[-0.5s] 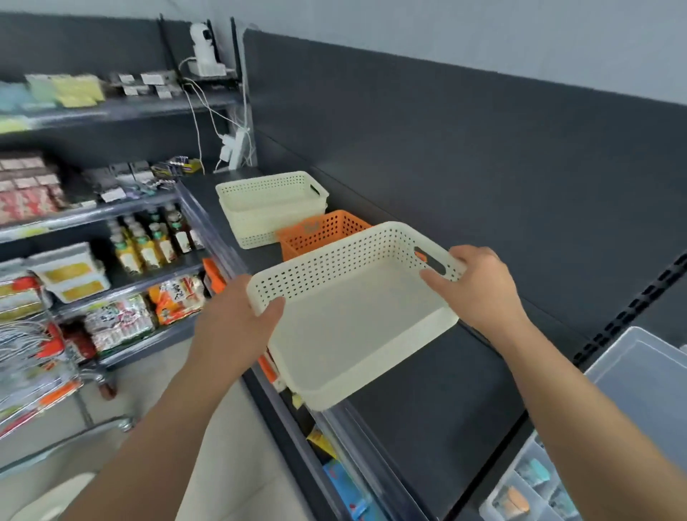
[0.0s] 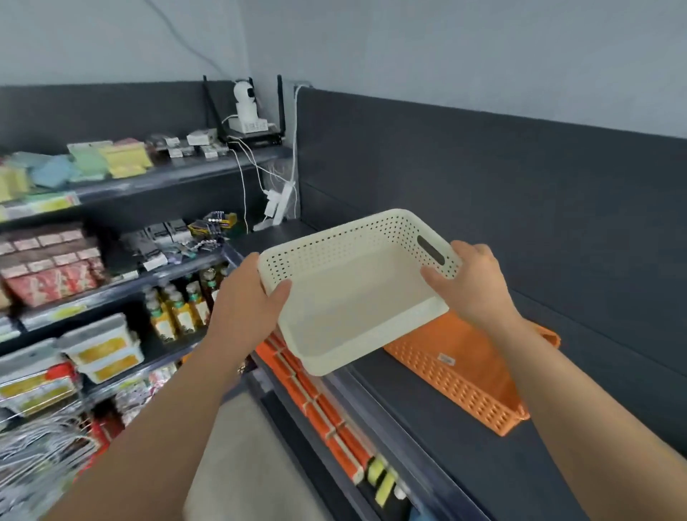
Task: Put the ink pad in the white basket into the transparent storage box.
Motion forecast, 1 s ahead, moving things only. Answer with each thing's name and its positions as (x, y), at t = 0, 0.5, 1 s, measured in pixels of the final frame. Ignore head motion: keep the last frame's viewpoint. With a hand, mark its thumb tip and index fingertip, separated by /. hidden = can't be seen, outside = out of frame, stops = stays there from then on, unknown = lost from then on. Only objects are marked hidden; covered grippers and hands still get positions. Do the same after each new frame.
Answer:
shallow white perforated basket: (356, 288) (334, 224) (342, 246)
left hand: (287, 277)/(278, 268) (291, 228)/(284, 209) (305, 230)/(295, 228)
right hand: (424, 267)/(442, 267) (381, 218)/(396, 208) (392, 229)/(404, 233)

